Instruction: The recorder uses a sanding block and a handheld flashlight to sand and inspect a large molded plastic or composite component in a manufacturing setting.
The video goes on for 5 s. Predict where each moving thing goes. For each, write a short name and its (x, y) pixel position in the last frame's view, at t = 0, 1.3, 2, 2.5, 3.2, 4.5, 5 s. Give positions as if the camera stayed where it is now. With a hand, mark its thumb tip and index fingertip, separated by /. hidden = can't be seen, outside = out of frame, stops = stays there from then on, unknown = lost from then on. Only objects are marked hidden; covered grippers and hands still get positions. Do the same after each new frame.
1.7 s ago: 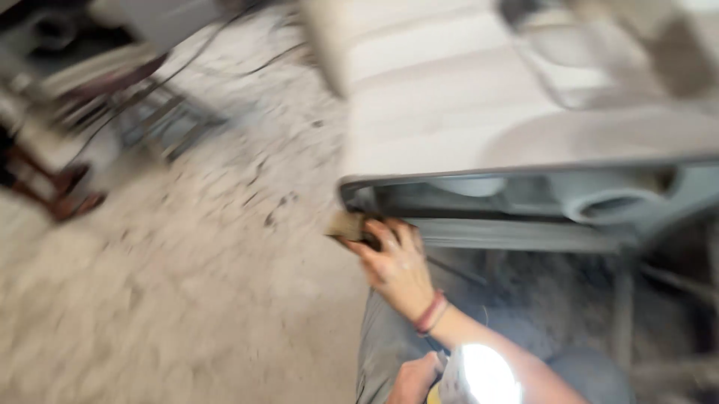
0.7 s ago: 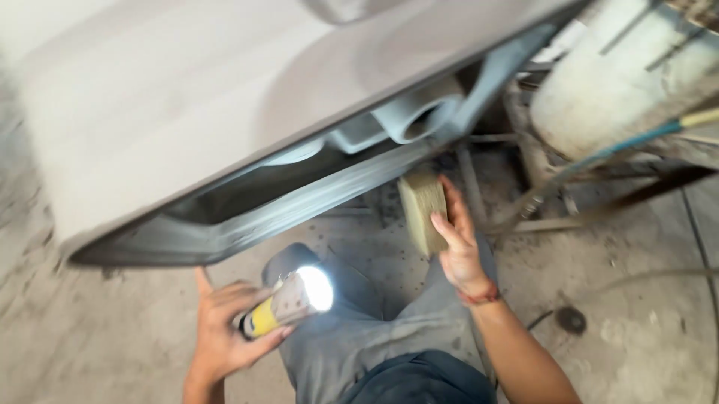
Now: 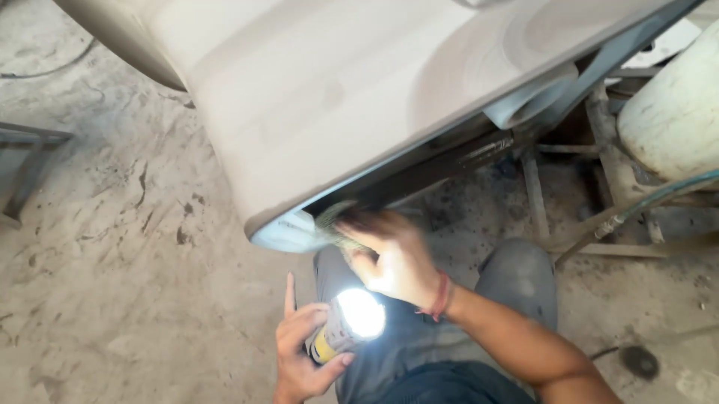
grey and yellow corded flashlight: (346, 325) (286, 325) (260, 307) (280, 303) (411, 310) (383, 251) (389, 234)
olive sanding sponge block: (340, 222) (398, 213) (286, 232) (312, 228) hidden (404, 165) (526, 199)
left hand: (351, 355)/(329, 318) (285, 354)/(299, 301) (238, 338)/(283, 317) (281, 312)/(302, 279) (400, 346)/(403, 288) (375, 272)/(371, 244) (381, 255)/(377, 228)
right hand: (354, 250)/(340, 227) (418, 225)/(401, 212) (312, 249)/(302, 231) (330, 264)/(324, 264) (353, 179)/(337, 160) (392, 153)/(390, 138) (505, 211)/(534, 176)

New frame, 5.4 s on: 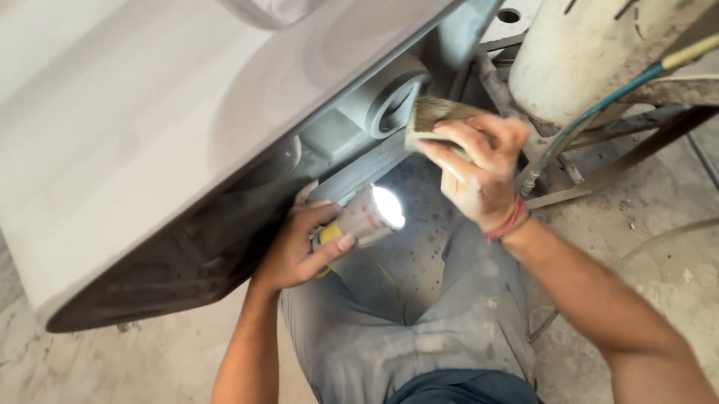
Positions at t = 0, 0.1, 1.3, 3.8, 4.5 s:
grey and yellow corded flashlight: (362, 221) (364, 226) (374, 227) (287, 329) (248, 353)
olive sanding sponge block: (444, 123) (430, 93) (529, 44) hidden hidden
flat metal scraper blade with a hole: hidden hidden hidden (479, 252) (283, 265)
left hand: (353, 243)/(345, 227) (360, 246)/(343, 233) (368, 246)/(357, 236) (280, 347)/(305, 317) (229, 387)/(260, 335)
right hand: (428, 151)/(412, 147) (431, 126)/(405, 117) (486, 97)/(507, 58) (498, 247)/(485, 235) (309, 263)/(286, 259)

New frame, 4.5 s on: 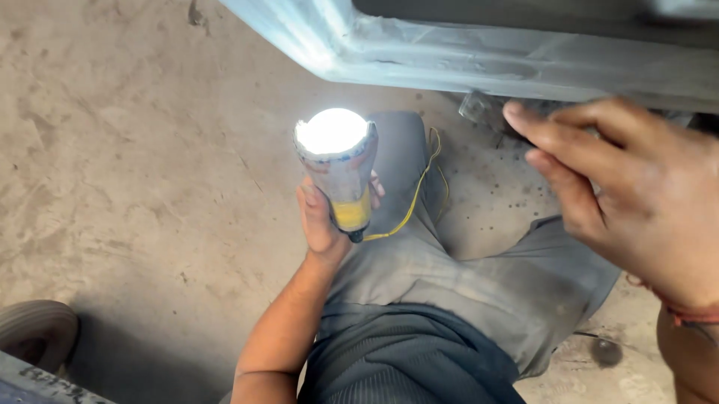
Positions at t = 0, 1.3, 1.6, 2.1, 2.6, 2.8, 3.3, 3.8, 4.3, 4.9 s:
grey and yellow corded flashlight: (340, 172) (274, 138) (275, 144) (269, 132) (257, 128) (248, 132) (234, 139) (210, 127) (221, 139) (272, 178)
flat metal scraper blade with a hole: (494, 116) (384, 60) (494, 78) (392, 61) (372, 55) (415, 77) outside outside outside outside
left hand: (306, 195)/(357, 159) (212, 168)/(320, 141) (224, 187)/(325, 151) (210, 169)/(314, 122) (194, 164)/(295, 95) (177, 157)/(281, 93) (145, 160)/(298, 100) (124, 149)/(252, 93) (135, 161)/(279, 86) (325, 194)/(305, 105)
right hand: (530, 146)/(513, 111) (413, 81)/(404, 65) (522, 106)/(514, 79) (411, 93)/(387, 69) (410, 79)/(376, 55) (458, 94)/(428, 65) outside outside outside (357, 30)/outside

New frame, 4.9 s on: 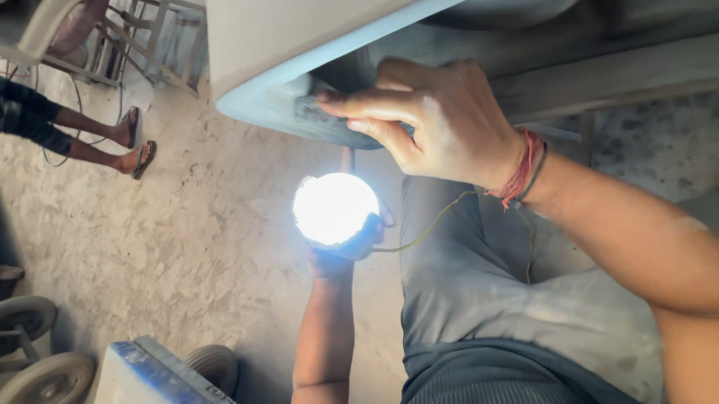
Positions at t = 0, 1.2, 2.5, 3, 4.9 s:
grey and yellow corded flashlight: (339, 217) (337, 239) (374, 180) (482, 225) (640, 46)
flat metal scraper blade with a hole: (320, 109) (369, 100) outside outside hidden
left hand: (367, 219)/(360, 168) (318, 253)/(382, 248) (373, 166)/(381, 149) (444, 209)/(457, 186) (645, 80)/(618, 56)
right hand: (353, 125)/(328, 106) (382, 142)/(385, 91) (557, 31)/outside outside unknown

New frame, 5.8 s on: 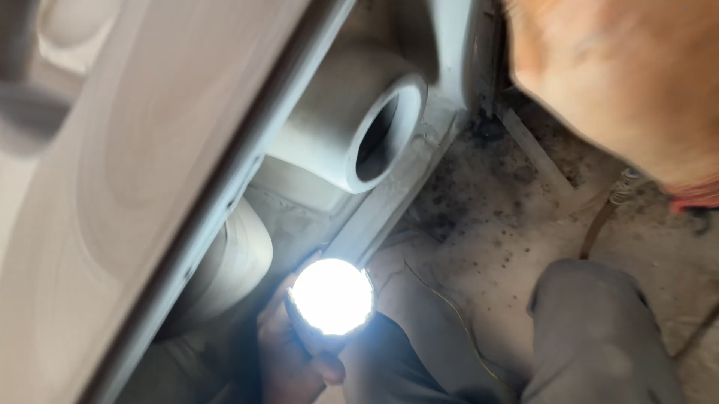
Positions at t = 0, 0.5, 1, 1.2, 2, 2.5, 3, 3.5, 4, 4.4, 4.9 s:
grey and yellow corded flashlight: (329, 307) (341, 320) (402, 299) (396, 304) (384, 320) (404, 311) (407, 310) (410, 303) (405, 310) (405, 304) (406, 298)
flat metal scraper blade with a hole: hidden hidden (460, 164) (451, 134) (452, 142) (452, 147) (513, 146) hidden hidden hidden (453, 161)
left hand: (343, 371)/(322, 273) (366, 385)/(329, 310) (425, 337)/(376, 286) (419, 343)/(372, 291) (400, 360)/(361, 307) (425, 357)/(375, 302) (429, 354)/(378, 306) (431, 350)/(385, 297) stops

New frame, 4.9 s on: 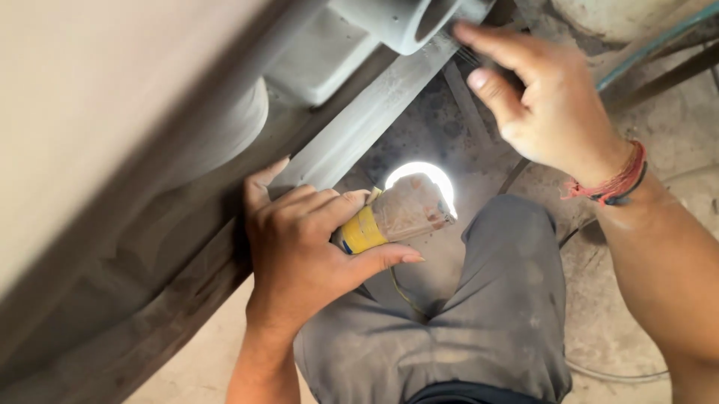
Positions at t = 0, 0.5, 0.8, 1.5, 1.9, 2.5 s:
grey and yellow corded flashlight: (397, 210) (395, 217) (399, 217) (318, 270) (269, 303) (307, 252)
flat metal scraper blade with a hole: (477, 54) (480, 24) (395, 72) hidden hidden hidden
left hand: (418, 265)/(369, 207) (415, 265)/(368, 208) (415, 265)/(369, 206) (347, 262)/(304, 209) (320, 266)/(291, 232) (324, 278)/(279, 238)
right hand: (485, 67)/(474, 38) (459, 58)/(461, 63) (429, 84)/(431, 80) (416, 108)/(410, 81) (450, 139)/(445, 124) (388, 138)/(385, 135)

